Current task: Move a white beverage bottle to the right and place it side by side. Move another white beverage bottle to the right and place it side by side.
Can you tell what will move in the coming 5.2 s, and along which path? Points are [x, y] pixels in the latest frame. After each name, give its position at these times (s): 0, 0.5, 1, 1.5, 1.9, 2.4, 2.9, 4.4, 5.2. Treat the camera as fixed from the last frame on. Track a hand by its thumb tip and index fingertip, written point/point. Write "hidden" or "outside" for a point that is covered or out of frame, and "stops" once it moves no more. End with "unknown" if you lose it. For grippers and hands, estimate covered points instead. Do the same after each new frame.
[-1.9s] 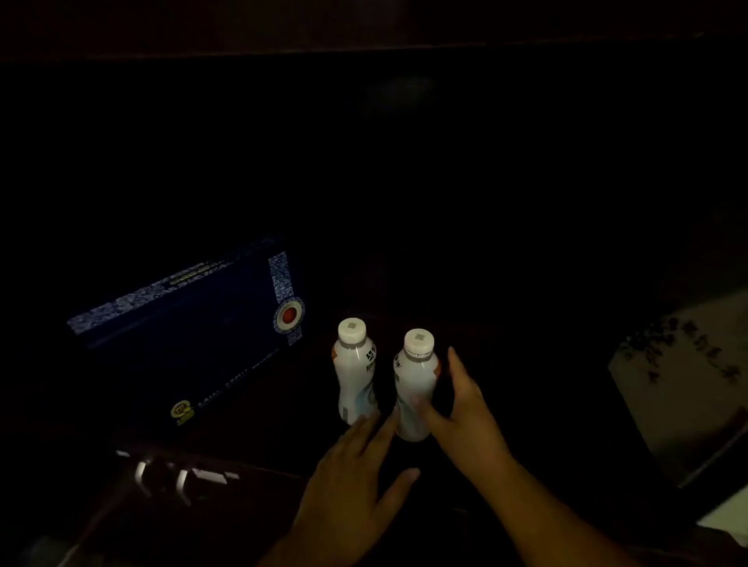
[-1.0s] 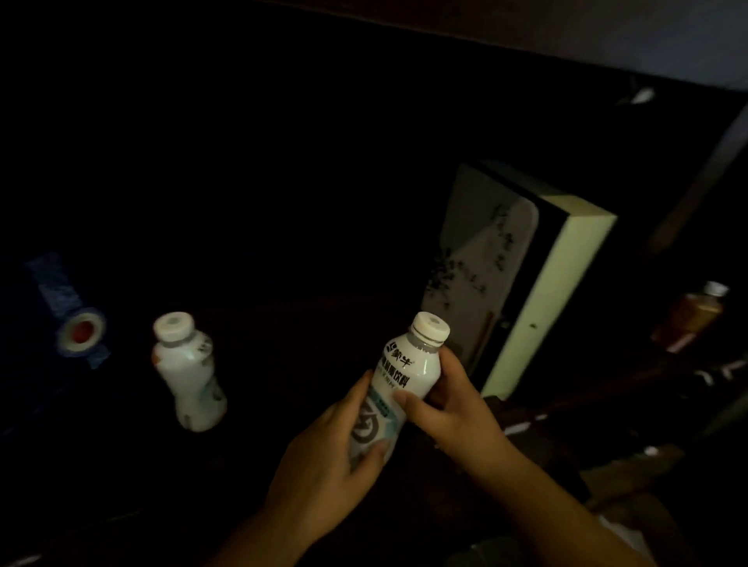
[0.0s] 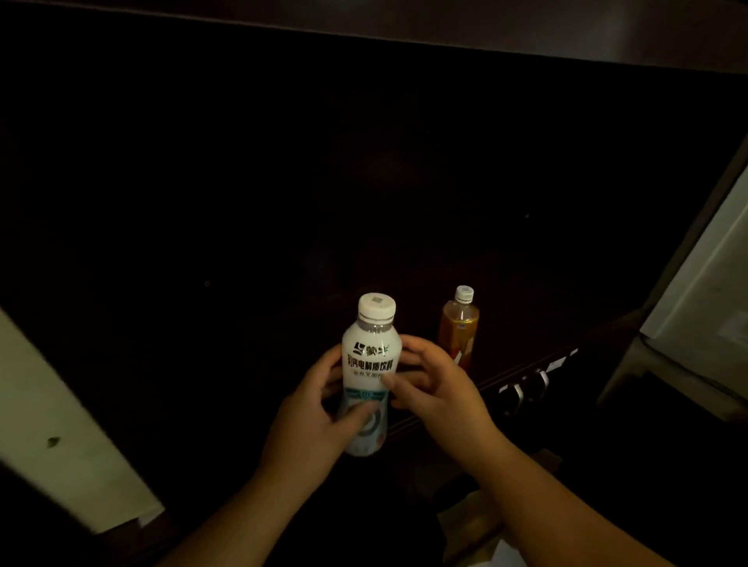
white beverage bottle: [369, 376] [404, 338] [422, 338] stops
left hand: [373, 409]/[351, 343] [421, 361]/[383, 314] [437, 359]/[402, 324] [438, 355]/[407, 325] [445, 364]/[404, 330] [295, 519]/[281, 488] unknown
right hand: [386, 381]/[390, 340] [425, 371]/[419, 338] [442, 378]/[436, 334] [444, 380]/[441, 337] [456, 378]/[455, 341] [293, 508]/[263, 488] outside outside outside/[40, 536]

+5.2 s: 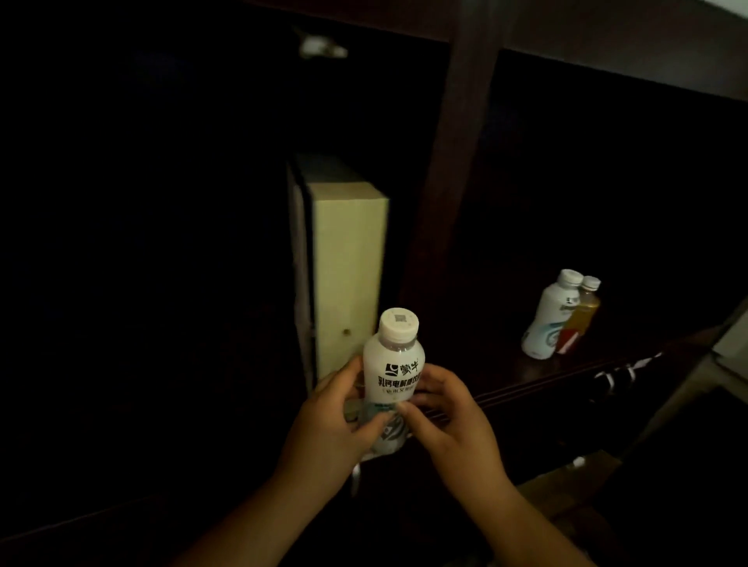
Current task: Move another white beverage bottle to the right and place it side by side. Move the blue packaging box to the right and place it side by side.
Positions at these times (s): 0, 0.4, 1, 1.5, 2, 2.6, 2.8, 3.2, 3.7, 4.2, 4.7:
white beverage bottle: [392, 381] [523, 329] [523, 318] stops
left hand: [395, 413]/[373, 350] [524, 352]/[504, 308] [524, 337]/[505, 305] [523, 339]/[503, 306] [525, 381]/[503, 333] outside/[168, 459] outside unknown
right hand: [397, 408]/[408, 371] [530, 347]/[544, 318] [540, 356]/[539, 323] [542, 356]/[541, 323] [556, 367]/[553, 342] [281, 493]/[248, 463] outside outside outside outside outside

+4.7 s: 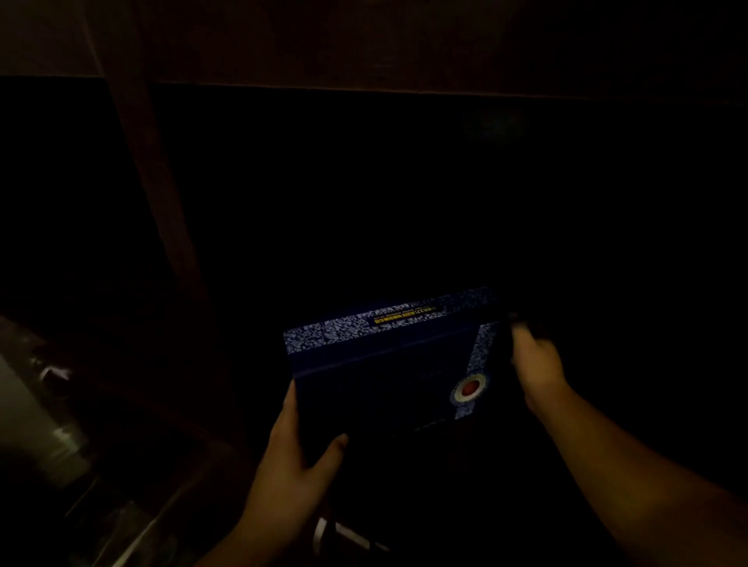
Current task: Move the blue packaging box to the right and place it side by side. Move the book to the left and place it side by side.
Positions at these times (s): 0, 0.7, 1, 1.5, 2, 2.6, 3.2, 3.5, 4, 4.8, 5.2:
blue packaging box: [395, 376] [431, 410] [469, 427] [494, 437] [482, 437] [464, 430] stops
left hand: [346, 435]/[317, 365] [330, 397]/[335, 354] [356, 412]/[363, 364] [381, 423]/[382, 376] [369, 424]/[379, 377] outside outside outside outside outside outside
right hand: [510, 316]/[507, 320] [577, 459]/[587, 425] [629, 496]/[651, 452] [646, 538]/[685, 504] [635, 547]/[666, 502] outside outside outside outside outside outside

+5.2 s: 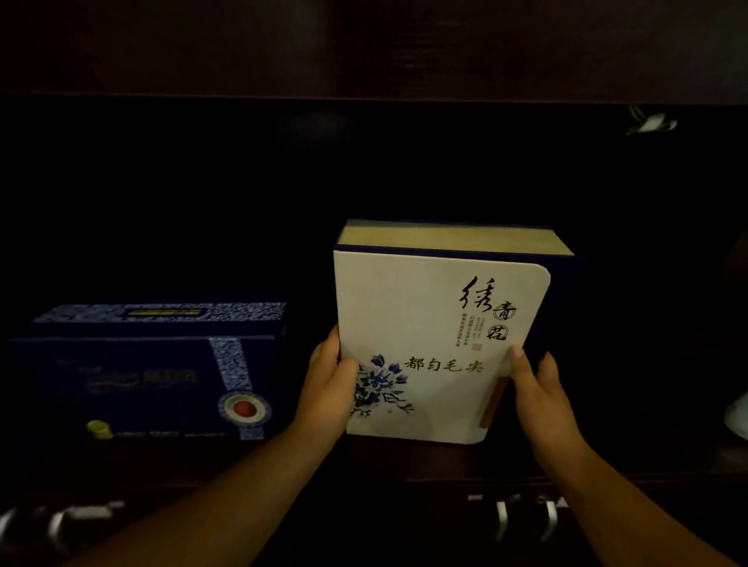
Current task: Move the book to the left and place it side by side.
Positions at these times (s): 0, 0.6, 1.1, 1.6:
white and blue book-shaped box: [446, 337] [400, 331] [388, 319] [387, 320]
left hand: [348, 360]/[353, 314] [312, 384]/[304, 323] [317, 375]/[295, 319] [322, 374]/[298, 318]
right hand: [520, 344]/[541, 336] [435, 355]/[464, 326] [423, 342]/[448, 315] [424, 347]/[451, 320]

